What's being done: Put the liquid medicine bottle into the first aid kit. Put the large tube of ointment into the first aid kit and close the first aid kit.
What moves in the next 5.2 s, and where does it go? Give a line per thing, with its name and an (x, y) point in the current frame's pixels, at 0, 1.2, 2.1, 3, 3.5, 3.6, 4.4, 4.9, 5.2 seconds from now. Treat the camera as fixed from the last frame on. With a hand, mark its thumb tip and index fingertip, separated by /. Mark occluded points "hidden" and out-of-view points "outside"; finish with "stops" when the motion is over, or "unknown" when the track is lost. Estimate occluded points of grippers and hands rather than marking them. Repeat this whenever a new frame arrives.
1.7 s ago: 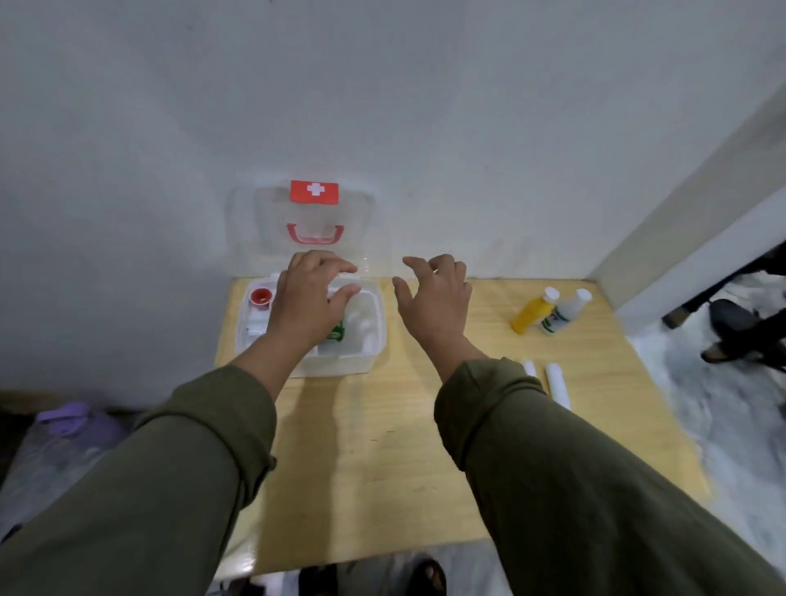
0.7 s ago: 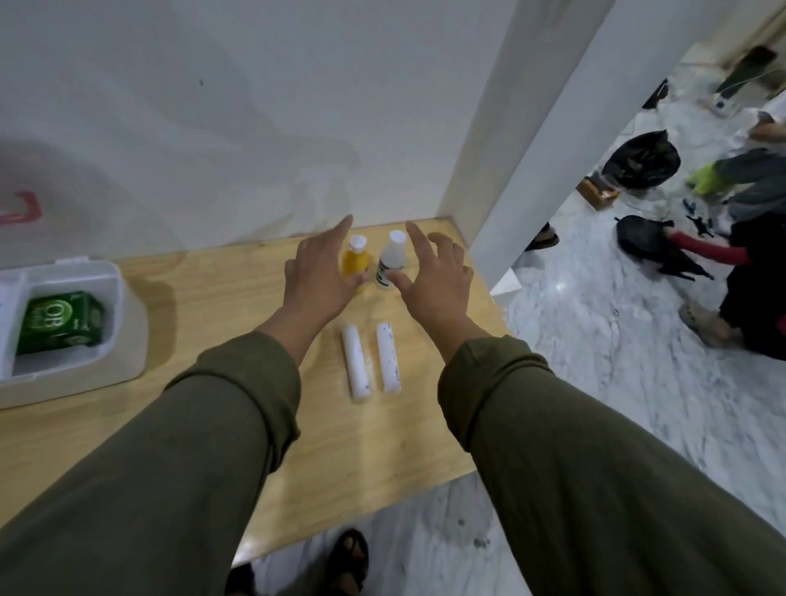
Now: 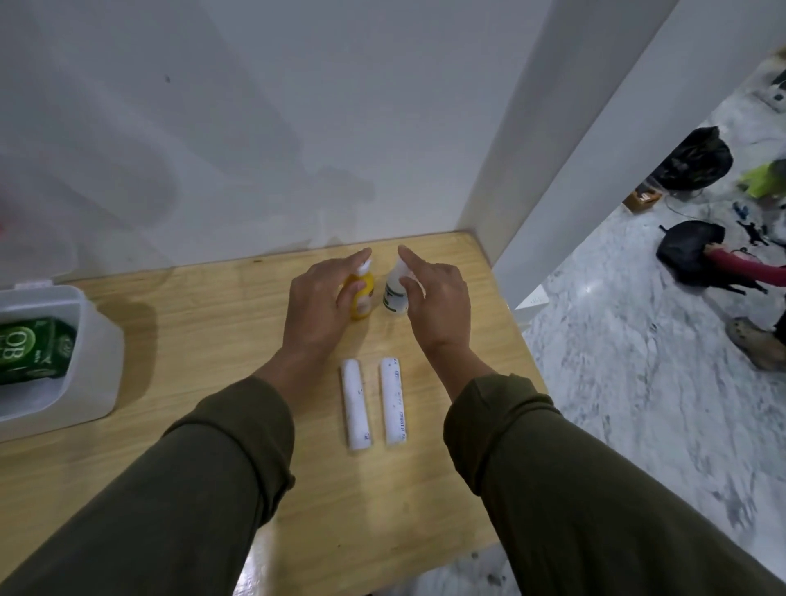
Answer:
yellow bottle with white cap: (361, 289) (59, 225) (30, 306) (65, 317) (63, 310) stops
white bottle with green label: (395, 289) (140, 251) (33, 330) (65, 349) (55, 346) stops
left hand: (357, 280)/(362, 248) outside outside (22, 314)/(30, 287) outside outside (354, 391)/(343, 341) (359, 396)/(358, 361) (353, 401)/(363, 353)
right hand: (409, 279)/(405, 250) (92, 213)/(90, 171) outside (34, 337)/(37, 286) (19, 329)/(41, 268) (68, 323)/(86, 265) (380, 388)/(389, 339) (380, 387)/(384, 352) (378, 393)/(375, 360)

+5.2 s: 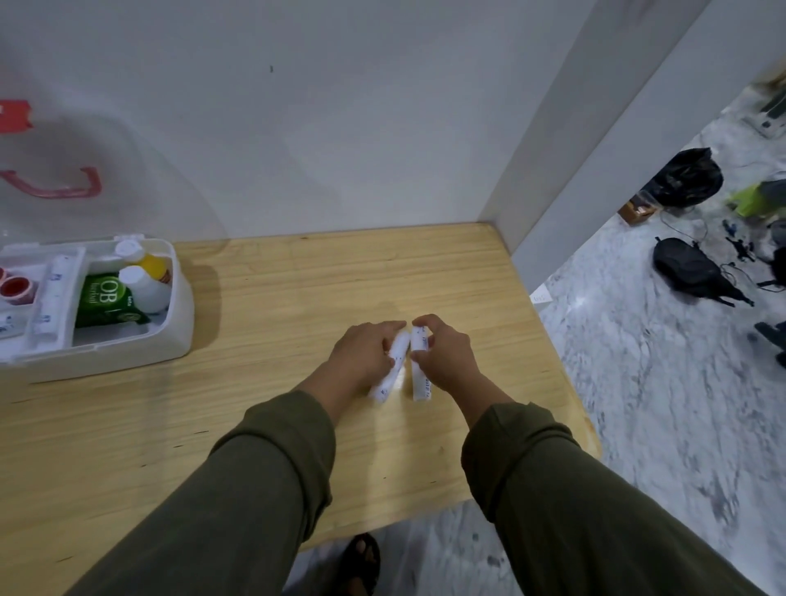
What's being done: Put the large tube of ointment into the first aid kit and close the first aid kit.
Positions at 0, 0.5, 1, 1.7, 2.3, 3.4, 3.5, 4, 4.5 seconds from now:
white tube-shaped roll: (391, 366) (379, 373) (259, 282) (71, 299) (99, 319) (22, 307) (22, 307) (22, 307) hidden
white tube-shaped roll with print: (420, 365) (417, 367) (301, 287) (90, 289) (111, 321) (57, 312) (57, 312) (57, 312) hidden
clear first aid kit lid with red handle and latch: (59, 179) (59, 179) (59, 179) (59, 179) (59, 179) (41, 179) (38, 178) (5, 178) outside
left hand: (393, 357)/(402, 318) (381, 363)/(386, 335) (257, 273)/(247, 249) (93, 290)/(82, 271) (122, 322)/(119, 303) outside outside outside outside
right hand: (417, 350)/(414, 323) (412, 353)/(414, 323) (307, 269)/(309, 245) (120, 278)/(130, 260) (136, 322)/(146, 317) (10, 135)/outside (1, 131)/(1, 88) outside (17, 296)/outside

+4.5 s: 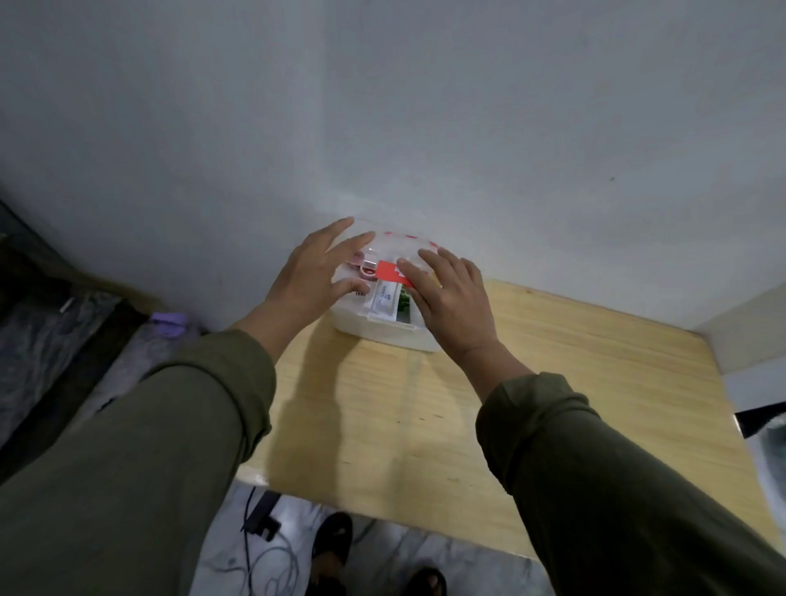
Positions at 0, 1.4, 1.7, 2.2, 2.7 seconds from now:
clear first aid kit lid with red handle and latch: (391, 261) (395, 284) (395, 290) (402, 263) (402, 263)
left hand: (362, 285)/(366, 232) (355, 326)/(357, 290) (353, 327)/(361, 280) (368, 293)/(375, 246) (366, 292)/(372, 238)
right hand: (414, 290)/(410, 262) (389, 337)/(394, 290) (401, 338)/(415, 283) (412, 303)/(423, 252) (404, 300)/(425, 247)

